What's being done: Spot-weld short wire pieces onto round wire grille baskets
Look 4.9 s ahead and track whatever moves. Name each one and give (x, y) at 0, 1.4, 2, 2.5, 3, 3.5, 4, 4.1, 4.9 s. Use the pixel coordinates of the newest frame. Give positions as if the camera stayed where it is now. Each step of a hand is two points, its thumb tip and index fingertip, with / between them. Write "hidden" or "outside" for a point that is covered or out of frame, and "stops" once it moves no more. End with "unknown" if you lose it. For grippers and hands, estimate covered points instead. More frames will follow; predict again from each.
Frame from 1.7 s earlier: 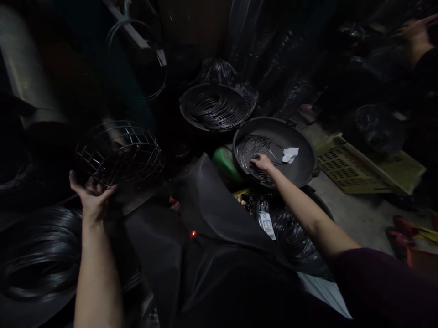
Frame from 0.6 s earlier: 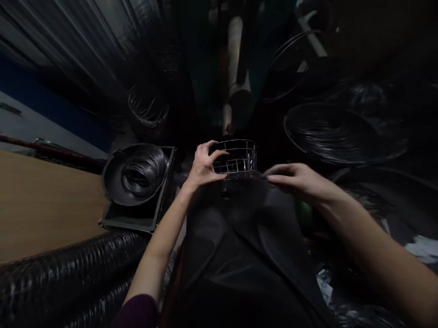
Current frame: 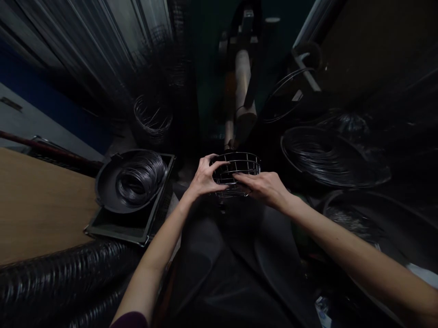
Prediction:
round wire grille basket: (236, 173) (232, 158) (228, 154) (220, 164) (235, 167) (236, 163) (233, 161) (232, 159) (226, 152)
short wire pieces: (234, 175) (241, 159) (271, 182) (245, 185) (231, 170) (234, 165) (239, 162) (239, 159) hidden
left hand: (227, 186)/(228, 164) (226, 164)/(224, 143) (215, 168)/(200, 139) (212, 177)/(200, 153) (224, 180)/(225, 159) (228, 175)/(227, 154) (227, 167)/(225, 147) (227, 165)/(225, 146) (205, 146)/(194, 124)
right hand: (241, 183)/(232, 175) (244, 159)/(245, 157) (280, 178)/(269, 184) (249, 193)/(246, 188) (239, 181)/(230, 170) (245, 174)/(232, 166) (245, 163)/(240, 161) (245, 161)/(241, 159) (265, 132)/(265, 127)

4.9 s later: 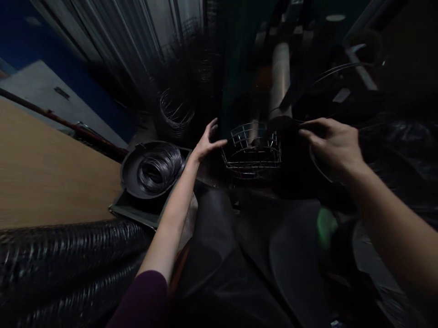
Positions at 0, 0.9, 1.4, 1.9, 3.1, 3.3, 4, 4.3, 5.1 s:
round wire grille basket: (251, 150) (255, 142) (255, 142) (252, 161) (260, 169) (260, 163) (258, 158) (256, 153) (249, 170)
short wire pieces: hidden hidden (386, 251) hidden (257, 174) (258, 165) (268, 158) (267, 148) (259, 187)
left hand: (229, 141)/(220, 118) (231, 165)/(222, 132) (232, 167)/(218, 131) (236, 171)/(217, 140) (252, 182)/(253, 159) (251, 174)/(254, 151) (252, 160)/(251, 139) (254, 151)/(252, 126) (234, 183)/(236, 161)
right hand: (301, 132)/(301, 126) (360, 242)/(358, 237) (377, 255)/(369, 247) unknown

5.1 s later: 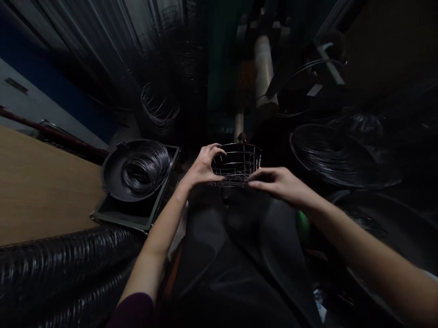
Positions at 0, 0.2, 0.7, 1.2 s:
round wire grille basket: (236, 164) (238, 165) (248, 164) (249, 160)
short wire pieces: (247, 179) (238, 164) (245, 166) (245, 161)
left hand: (223, 177)/(223, 156) (228, 176)/(231, 156) (238, 178)/(240, 156) (238, 173)/(241, 152)
right hand: (248, 181)/(246, 179) (243, 171)/(241, 168) (259, 174)/(245, 167) (260, 170)/(245, 163)

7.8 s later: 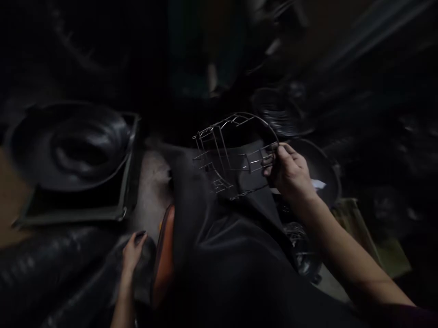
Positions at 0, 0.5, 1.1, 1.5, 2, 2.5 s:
curved wire frame jig: (234, 155) (313, 154) (306, 155) stops
left hand: (149, 222)/(145, 223) (237, 144)/(234, 144) (275, 188)/(265, 183) (283, 196)/(273, 190) (292, 204)/(279, 193) (288, 203)/(280, 195)
right hand: (303, 142)/(293, 147) (350, 151)/(345, 147) (350, 214)/(347, 207) outside outside unknown

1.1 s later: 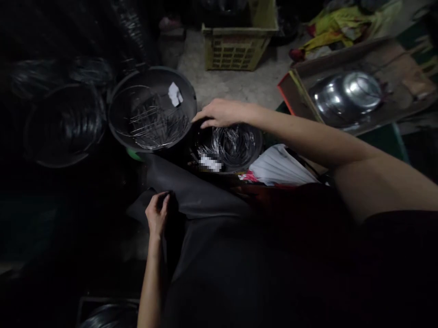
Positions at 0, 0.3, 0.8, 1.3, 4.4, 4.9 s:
left hand: (169, 195)/(168, 193) (180, 184)/(176, 183) (191, 168)/(184, 166) (193, 161)/(187, 160) (173, 165)/(126, 118) outside
right hand: (200, 126)/(195, 120) (268, 95)/(259, 88) outside unknown

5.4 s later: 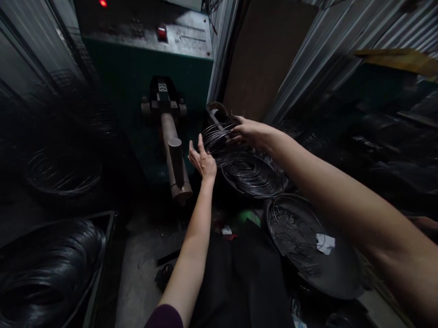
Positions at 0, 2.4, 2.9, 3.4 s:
bundle of wire rings: hidden hidden outside (277, 186)

